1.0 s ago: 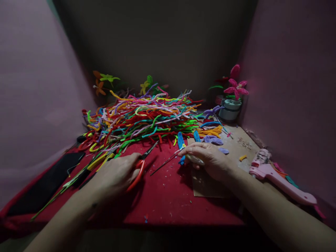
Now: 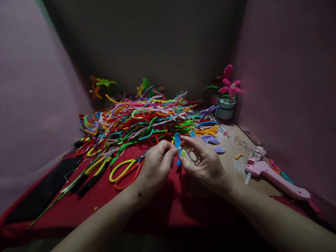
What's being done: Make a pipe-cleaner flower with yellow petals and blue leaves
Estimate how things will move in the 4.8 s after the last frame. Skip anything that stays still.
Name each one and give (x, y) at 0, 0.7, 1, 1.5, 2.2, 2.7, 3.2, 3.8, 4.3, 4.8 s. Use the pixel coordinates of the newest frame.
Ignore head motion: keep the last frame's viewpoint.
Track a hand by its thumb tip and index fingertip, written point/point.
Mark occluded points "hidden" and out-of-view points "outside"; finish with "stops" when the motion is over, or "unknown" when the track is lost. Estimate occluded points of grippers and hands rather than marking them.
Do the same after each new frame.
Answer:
wire stem with yellow stamens: (174, 151) (171, 156) (172, 156) (180, 154) (185, 150) (187, 152) (187, 153) (175, 132) (176, 138) (177, 141)
yellow tape roll: (192, 156) (196, 169) (193, 173) (199, 173) (199, 173) (199, 173) (199, 173) (199, 173) (203, 171) (201, 177)
left hand: (177, 150)/(175, 159) (165, 157)/(162, 159) (164, 162)/(164, 167) (176, 161)/(175, 168) (184, 163)/(179, 166) (184, 164)/(175, 166) (182, 165)/(175, 169) (180, 142)/(179, 147) (183, 151)/(181, 150) (183, 153)/(184, 151)
right hand: (183, 157)/(179, 141) (192, 168)/(186, 166) (189, 180)/(187, 176) (180, 146)/(182, 146) (182, 145)/(184, 151) (186, 140)/(182, 143) (188, 139)/(185, 145) (189, 151)/(187, 148) (204, 179)/(195, 157) (202, 186)/(192, 160)

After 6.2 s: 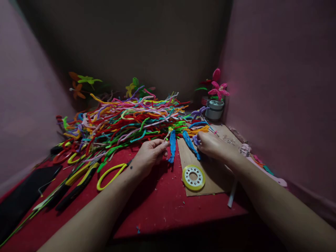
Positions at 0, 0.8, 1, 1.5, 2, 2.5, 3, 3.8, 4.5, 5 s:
pink hot glue gun: (259, 167) (259, 167) (259, 167) (259, 167) (259, 167) (259, 167) (245, 160) (239, 165) (212, 169) (213, 170)
orange-yellow pipe-cleaner petal: hidden hidden (198, 130) (197, 126) (175, 135) (178, 141) (171, 134) (179, 135) (179, 138) (180, 138)
left hand: (171, 143)/(170, 148) (172, 144)/(169, 151) (172, 144)/(169, 150) (168, 140)/(169, 144) (173, 145)/(172, 148) (177, 150)/(175, 152) (172, 144)/(167, 151) (175, 149)/(174, 152) (176, 151)/(172, 158) (176, 151)/(173, 158)
right hand: (200, 144)/(199, 145) (201, 134)/(199, 135) (205, 132)/(202, 131) (201, 122)/(194, 120) (180, 146)/(168, 136) (187, 138)/(179, 133) (239, 156)/(233, 138) (242, 185)/(233, 166) (216, 182)/(212, 155) (216, 182)/(212, 155)

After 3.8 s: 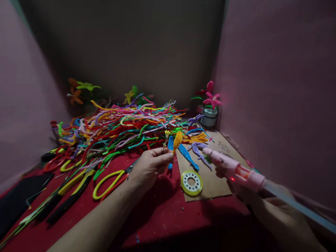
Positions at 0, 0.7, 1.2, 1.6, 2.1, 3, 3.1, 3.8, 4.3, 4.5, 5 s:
wire stem with yellow stamens: (165, 143) (166, 145) (166, 145) (165, 145) (166, 145) (167, 145) (167, 145) (167, 144) (172, 148) (171, 149) (175, 157)
pink hot glue gun: (233, 168) (210, 172) (210, 173) (210, 174) (210, 176) (209, 178) (210, 179) (233, 161) (243, 171) stops
orange-yellow pipe-cleaner petal: (177, 141) (178, 144) (179, 144) (178, 145) (178, 145) (179, 145) (179, 145) (178, 145) (186, 148) (187, 153) (190, 157)
left hand: (174, 155)/(173, 157) (175, 156)/(172, 163) (175, 156)/(172, 163) (175, 156)/(172, 163) (175, 157)/(172, 163) (176, 157)/(172, 163) (175, 157)/(172, 163) (175, 156)/(172, 164) (180, 162)/(178, 167) (180, 163)/(180, 169) (178, 155)/(182, 162)
right hand: (236, 187)/(227, 170) (213, 185)/(208, 160) (213, 184)/(208, 160) (212, 186)/(210, 161) (212, 190)/(210, 163) (212, 190)/(210, 164) (214, 193)/(212, 165) (243, 167)/(235, 152) (192, 164)/(189, 148) (187, 161)/(183, 147) (191, 160)/(191, 155)

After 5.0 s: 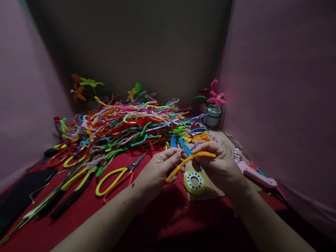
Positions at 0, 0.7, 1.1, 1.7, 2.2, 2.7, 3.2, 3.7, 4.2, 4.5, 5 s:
wire stem with yellow stamens: (180, 155) (186, 160) (187, 162) (189, 163) (190, 163) (189, 163) (189, 162) (171, 149) (168, 148) (167, 152) (177, 163)
orange-yellow pipe-cleaner petal: (195, 155) (199, 160) (201, 164) (203, 164) (203, 165) (200, 169) (194, 170) (169, 141) (166, 137) (163, 135) (178, 145)
orange-yellow pipe-cleaner petal: hidden hidden hidden hidden hidden hidden hidden (201, 137) (199, 137) (204, 136) (189, 158)
left hand: (183, 154)/(187, 161) (186, 159)/(190, 165) (187, 164)/(192, 167) (189, 166)/(195, 169) (191, 172)/(194, 169) (186, 171)/(191, 168) (185, 166)/(188, 166) (176, 149)/(173, 153) (171, 145)/(170, 150) (170, 144)/(170, 147) (183, 157)/(186, 159)
right hand: (197, 159)/(196, 154) (196, 161)/(196, 160) (198, 164)/(196, 162) (199, 165)/(198, 161) (198, 167)/(197, 164) (198, 171)/(195, 166) (204, 178)/(201, 175) (212, 138)/(206, 137) (205, 135)/(205, 132) (211, 129)/(207, 130) (198, 156)/(193, 149)

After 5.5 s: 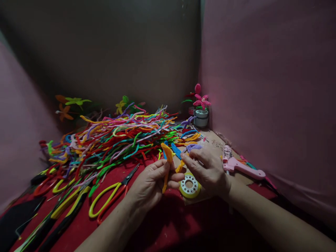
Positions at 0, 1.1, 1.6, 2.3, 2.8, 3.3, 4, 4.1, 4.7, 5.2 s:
wire stem with yellow stamens: (168, 170) (171, 165) (163, 161) (164, 162) (164, 163) (165, 163) (166, 164) (166, 165) (166, 164) (163, 162)
pink hot glue gun: (238, 166) (238, 166) (230, 162) (221, 183) (210, 184) (211, 184) (213, 185) (214, 186) (214, 188) (226, 162)
orange-yellow pipe-cleaner petal: (167, 153) (174, 160) (170, 157) (168, 158) (170, 158) (171, 159) (171, 159) (171, 159) (172, 159) (168, 155)
orange-yellow pipe-cleaner petal: (180, 167) (181, 158) (178, 153) (174, 153) (177, 154) (177, 154) (178, 155) (178, 155) (179, 155) (175, 152)
left hand: (173, 165)/(175, 164) (177, 169)/(172, 172) (171, 165)/(165, 167) (169, 165)/(165, 168) (171, 166)/(168, 170) (172, 166)/(169, 170) (172, 167)/(170, 171) (172, 167)/(170, 171) (172, 168)/(170, 172) (169, 164)/(164, 167)
right hand: (187, 179)/(182, 157) (189, 170)/(182, 161) (238, 166)/(231, 151) (231, 199)/(217, 177) (223, 201)/(209, 178) (223, 202)/(214, 176) (225, 201)/(217, 176) (226, 201)/(217, 178) (228, 203)/(219, 180) (236, 171)/(231, 158)

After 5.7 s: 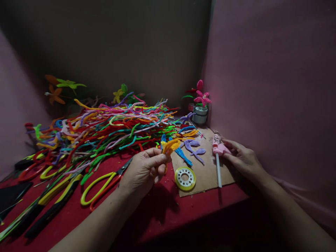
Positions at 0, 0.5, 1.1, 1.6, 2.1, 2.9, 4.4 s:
wire stem with yellow stamens: (161, 152) (165, 155) (166, 165) (167, 164) (168, 170) (173, 169) (181, 170)
pink hot glue gun: (219, 146) (216, 150) (230, 155) stops
orange-yellow pipe-cleaner petal: (168, 147) (171, 149) (174, 152) (170, 149) (172, 152) (175, 153) (178, 155)
orange-yellow pipe-cleaner petal: (175, 144) (178, 147) (190, 158) (193, 158) (188, 161) (189, 162) (190, 174)
left hand: (168, 156)/(163, 158) (170, 158)/(166, 162) (172, 162)/(171, 167) (173, 158)/(175, 166) (177, 163)/(174, 166) (177, 162)/(173, 168) (181, 173)/(176, 172)
right hand: (225, 152)/(222, 142) (217, 155)/(213, 151) (189, 158)/(191, 153) (194, 158)/(195, 154) (190, 158)/(188, 159) (190, 164)/(186, 162) (181, 177)/(180, 174)

